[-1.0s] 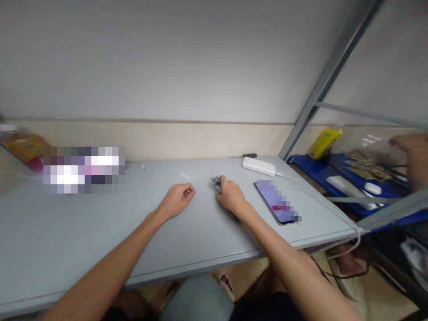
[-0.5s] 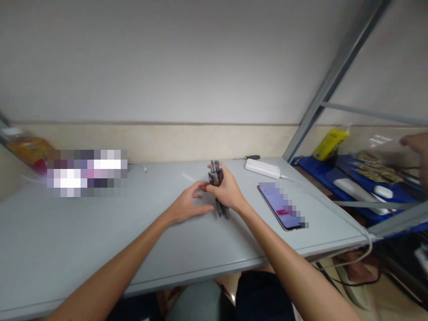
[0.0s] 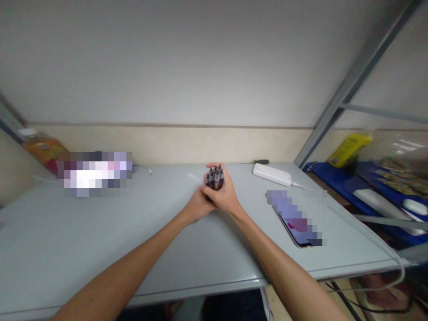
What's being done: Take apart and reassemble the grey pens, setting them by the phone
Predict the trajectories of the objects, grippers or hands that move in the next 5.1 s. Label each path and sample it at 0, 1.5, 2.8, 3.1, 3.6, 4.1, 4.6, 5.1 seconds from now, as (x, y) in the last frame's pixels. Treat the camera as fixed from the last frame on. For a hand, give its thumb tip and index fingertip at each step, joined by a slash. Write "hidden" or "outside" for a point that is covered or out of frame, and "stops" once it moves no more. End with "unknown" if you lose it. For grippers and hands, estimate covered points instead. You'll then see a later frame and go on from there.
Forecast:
bunch of grey pens: (215, 181) (215, 191) (216, 193) (213, 187) (217, 190) stops
left hand: (223, 201)/(227, 191) (225, 208)/(224, 189) (226, 210)/(224, 188) (220, 201)/(218, 179) (230, 209)/(224, 181) (227, 216)/(228, 190) (224, 211)/(224, 187) (227, 210)/(224, 186)
right hand: (205, 188)/(207, 168) (202, 193)/(208, 169) (203, 193)/(209, 171) (199, 190)/(213, 166) (202, 186)/(214, 168) (202, 197)/(207, 177) (200, 197)/(205, 178) (202, 192)/(206, 176)

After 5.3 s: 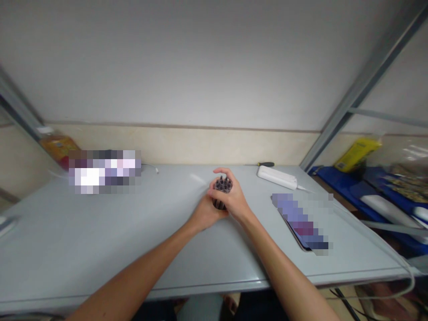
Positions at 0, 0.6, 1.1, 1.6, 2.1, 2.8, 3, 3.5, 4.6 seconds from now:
bunch of grey pens: (222, 191) (224, 191) (224, 191) (222, 192) (219, 192) (202, 184) (203, 182) (206, 187) (170, 195)
left hand: (234, 211)/(228, 183) (232, 212)/(233, 198) (227, 208)/(221, 185) (227, 205)/(226, 193) (225, 202)/(225, 190) (212, 187)/(209, 180) (214, 187)/(208, 181) (217, 196)/(207, 186) (178, 200)/(172, 199)
right hand: (208, 192)/(215, 173) (213, 188)/(220, 182) (216, 184)/(221, 181) (211, 190)/(214, 185) (208, 194)/(209, 188) (202, 192)/(211, 174) (202, 193)/(203, 182) (200, 197)/(200, 183) (211, 187)/(218, 173)

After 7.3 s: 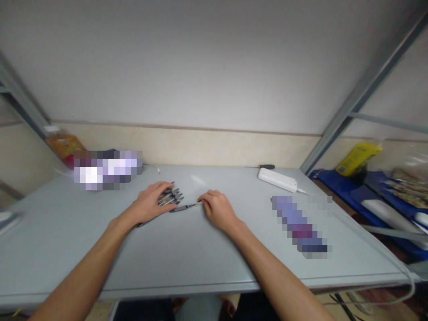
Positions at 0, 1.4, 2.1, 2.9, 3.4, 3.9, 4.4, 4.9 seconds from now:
grey pen: (189, 207) (198, 204) (216, 211) (221, 207) (223, 204) (218, 201) (219, 200) (220, 197)
left hand: (176, 205)/(175, 188) (176, 197)/(174, 186) (211, 207)/(211, 208) (212, 207)/(214, 211) (220, 203)/(216, 210) (211, 198)/(209, 201) (210, 195)/(207, 199) (208, 193)/(205, 197)
right hand: (204, 200)/(198, 201) (207, 203)/(204, 205) (222, 217)/(219, 221) (226, 209)/(226, 212) (230, 204)/(231, 206) (225, 204)/(226, 205) (231, 199)/(232, 205) (233, 198)/(233, 195)

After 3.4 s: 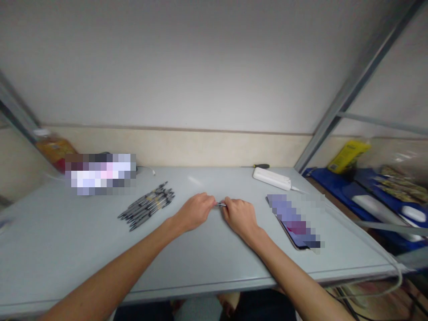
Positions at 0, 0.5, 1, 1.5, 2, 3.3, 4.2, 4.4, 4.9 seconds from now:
grey pen: (219, 204) (213, 201) (214, 200) (215, 196) (213, 196) (210, 189) stops
left hand: (215, 203)/(212, 210) (206, 199)/(204, 202) (205, 195)/(202, 199) (202, 193)/(200, 197) (201, 193)/(199, 197) (195, 187)/(194, 194) stops
right hand: (225, 204)/(226, 206) (220, 204)/(221, 205) (225, 198)/(227, 205) (227, 198)/(228, 195) (230, 193)/(227, 195) (241, 189)/(242, 184) stops

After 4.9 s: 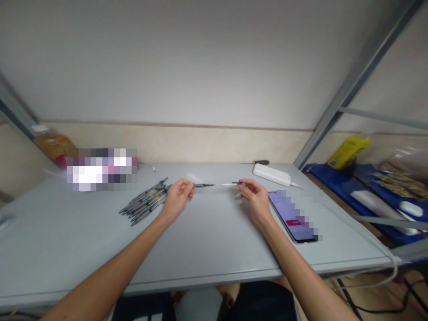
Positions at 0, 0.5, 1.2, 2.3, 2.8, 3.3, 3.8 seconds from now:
grey pen: (210, 185) (214, 189) stops
left hand: (195, 182)/(195, 188) (200, 186)/(198, 191) (199, 186)/(198, 190) (200, 187)/(198, 191) (200, 188)/(197, 192) (199, 189)/(197, 193) (203, 190)/(200, 193)
right hand: (240, 185)/(239, 181) (229, 191)/(228, 186) (228, 190)/(227, 194) (230, 188)/(228, 200) (228, 190)/(227, 201) (227, 193)/(230, 204) (230, 189)/(229, 199)

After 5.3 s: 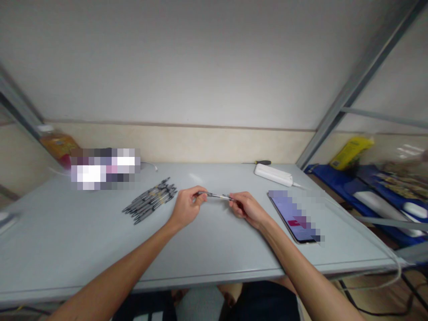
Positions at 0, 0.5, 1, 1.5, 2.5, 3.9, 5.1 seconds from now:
grey pen: (217, 196) (223, 191) (251, 193) (255, 193) (257, 196) (246, 199) (267, 195)
left hand: (207, 195)/(209, 196) (218, 203)/(218, 199) (203, 194)/(205, 196) (188, 192)/(190, 189) (174, 192)/(183, 188) (180, 194)/(186, 191) (182, 192)/(187, 190)
right hand: (229, 195)/(231, 205) (238, 178)/(234, 182) (256, 166)/(261, 177) (260, 165)/(264, 178) (256, 170)/(261, 179) (243, 196)/(243, 198) (267, 194)/(267, 195)

